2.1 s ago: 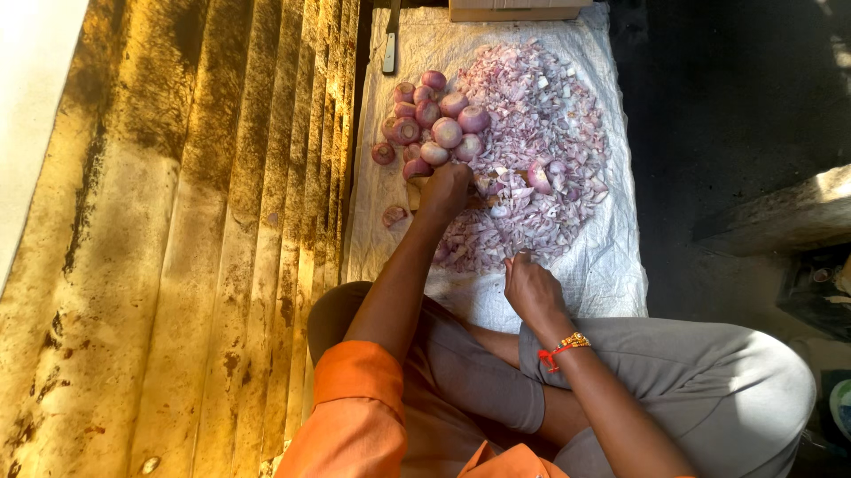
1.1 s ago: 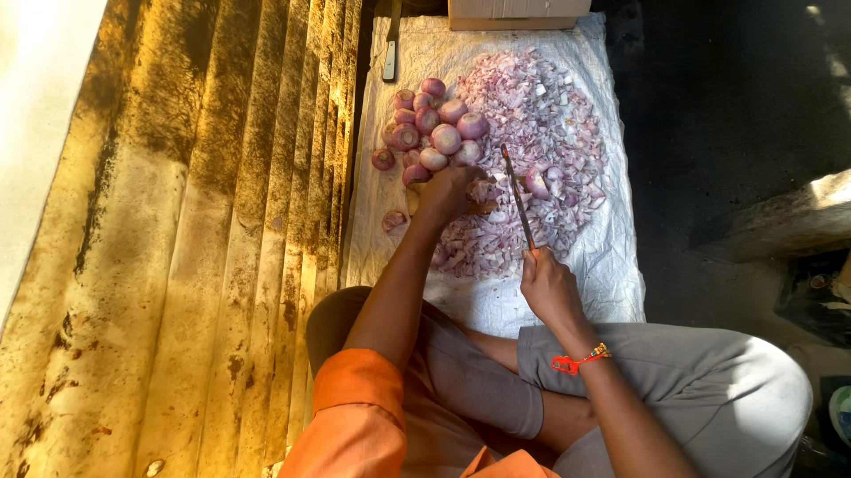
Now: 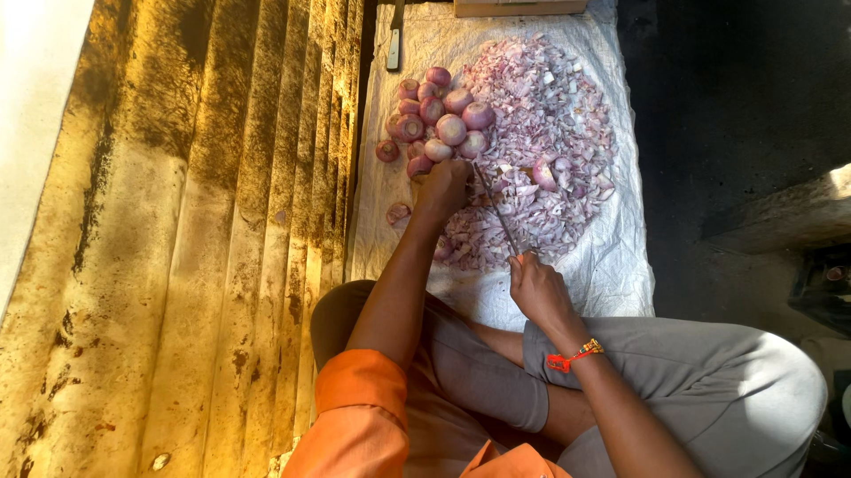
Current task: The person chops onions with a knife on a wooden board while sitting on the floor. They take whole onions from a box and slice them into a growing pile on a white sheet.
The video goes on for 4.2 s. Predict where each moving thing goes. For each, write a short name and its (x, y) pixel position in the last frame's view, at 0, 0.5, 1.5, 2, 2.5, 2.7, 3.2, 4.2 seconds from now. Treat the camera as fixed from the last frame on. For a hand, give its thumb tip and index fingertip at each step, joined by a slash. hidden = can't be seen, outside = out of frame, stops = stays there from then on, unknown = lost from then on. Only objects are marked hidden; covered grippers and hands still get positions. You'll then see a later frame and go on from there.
long chopping knife: (497, 214) (492, 221) (532, 191) (527, 192) (525, 191) (523, 194) (512, 214) (503, 229)
small red onion piece: (475, 183) (473, 185) (507, 201) (494, 192) (491, 203) (489, 199) (484, 193) (483, 192)
left hand: (466, 185)/(470, 181) (467, 180)/(469, 188) (504, 214)/(494, 204) (490, 178)/(486, 198) (484, 210)/(480, 200) (482, 197)/(483, 193) (475, 191)/(474, 189) (469, 183)/(468, 186)
right hand: (512, 262)/(525, 270) (505, 261)/(518, 271) (540, 245)/(550, 255) (538, 247)/(548, 256) (537, 247)/(548, 254) (538, 249)/(548, 255) (526, 262)/(538, 268) (512, 263)/(526, 275)

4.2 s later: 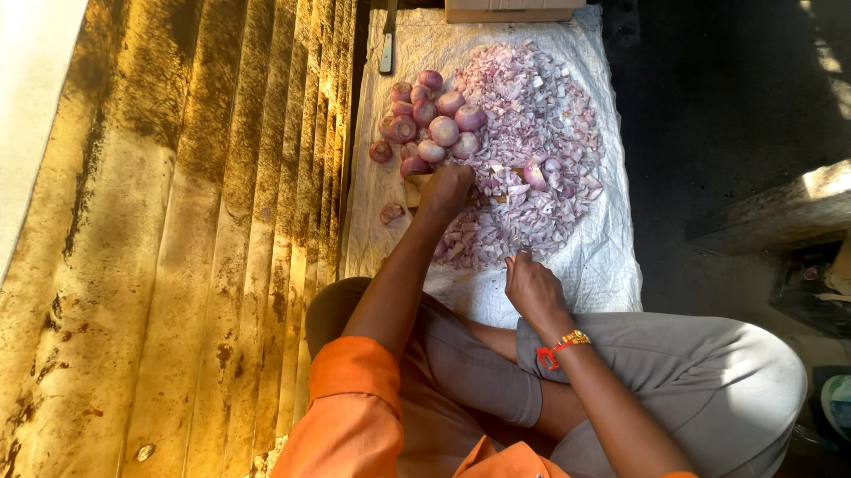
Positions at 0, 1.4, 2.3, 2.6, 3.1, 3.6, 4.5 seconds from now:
long chopping knife: (497, 226) (489, 229) (467, 239) hidden hidden hidden hidden
peeled red onion chunk: (535, 175) (535, 175) (535, 175) (535, 175) (543, 177) (545, 177) (549, 157)
left hand: (464, 181)/(463, 184) (465, 180)/(461, 191) (480, 154)/(483, 141) (536, 197)/(538, 163) (541, 211)/(555, 184) (544, 201)/(546, 179) (554, 169)/(549, 151)
right hand: (506, 259)/(520, 271) (503, 267)/(515, 278) (482, 266)/(492, 272) (484, 265)/(492, 267) (479, 274)/(485, 270) (502, 260)/(505, 262) (521, 249)/(527, 251)

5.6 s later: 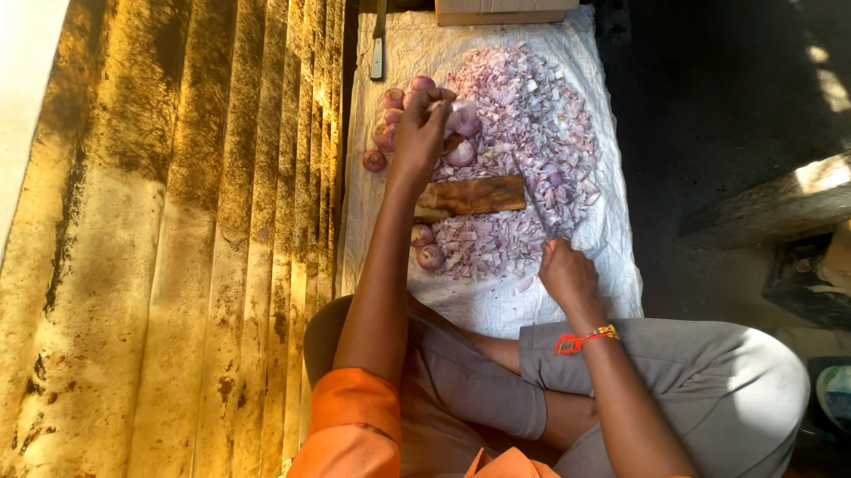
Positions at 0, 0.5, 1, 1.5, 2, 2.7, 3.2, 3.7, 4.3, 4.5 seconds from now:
long chopping knife: (539, 212) (482, 229) (542, 196) (534, 200) (510, 217) stops
peeled red onion chunk: (440, 106) (448, 131) (468, 164) (483, 190) (485, 193) (489, 196) (488, 195) (496, 195) stops
left hand: (445, 101)/(452, 97) (459, 129)/(457, 119) (471, 172)/(471, 170) (490, 191)/(485, 177) (481, 195)/(481, 178) (485, 186)/(485, 184) (485, 187)/(480, 185) (492, 197)/(491, 190) stops
right hand: (545, 244)/(554, 252) (507, 265)/(518, 272) (548, 248)/(558, 255) (544, 250)/(553, 256) (522, 262)/(533, 267) (526, 257)/(540, 270) (518, 252)/(531, 263) (534, 260)/(549, 272) (522, 253)/(534, 264) (523, 254)/(536, 264)

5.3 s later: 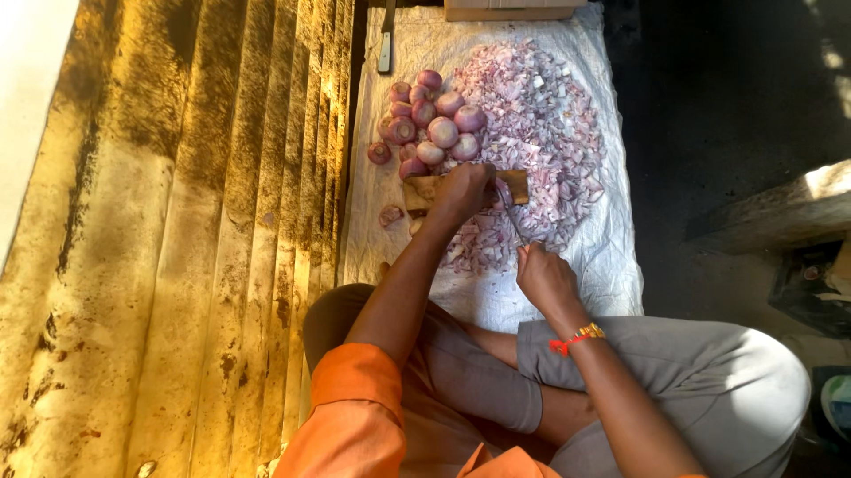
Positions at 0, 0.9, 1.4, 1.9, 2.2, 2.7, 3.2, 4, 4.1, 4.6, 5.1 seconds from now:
long chopping knife: (512, 219) (533, 197) (519, 213) (520, 226) (518, 222) (518, 225) (512, 230) (508, 231) (506, 224) stops
left hand: (495, 197)/(489, 188) (487, 187)/(488, 180) (492, 190)/(504, 178) (492, 185)/(494, 184) (495, 186)/(492, 187) (489, 187)/(489, 189) (484, 190)/(485, 190) (482, 193)/(481, 191) stops
right hand: (521, 252)/(532, 260) (541, 251)/(551, 259) (531, 258)/(539, 265) (527, 254)/(538, 267) (528, 257)/(540, 269) (527, 261)/(540, 273) (522, 258)/(534, 271) (521, 265)/(533, 276) (518, 257)/(530, 270) (516, 255)/(528, 267) (515, 254)/(529, 263)

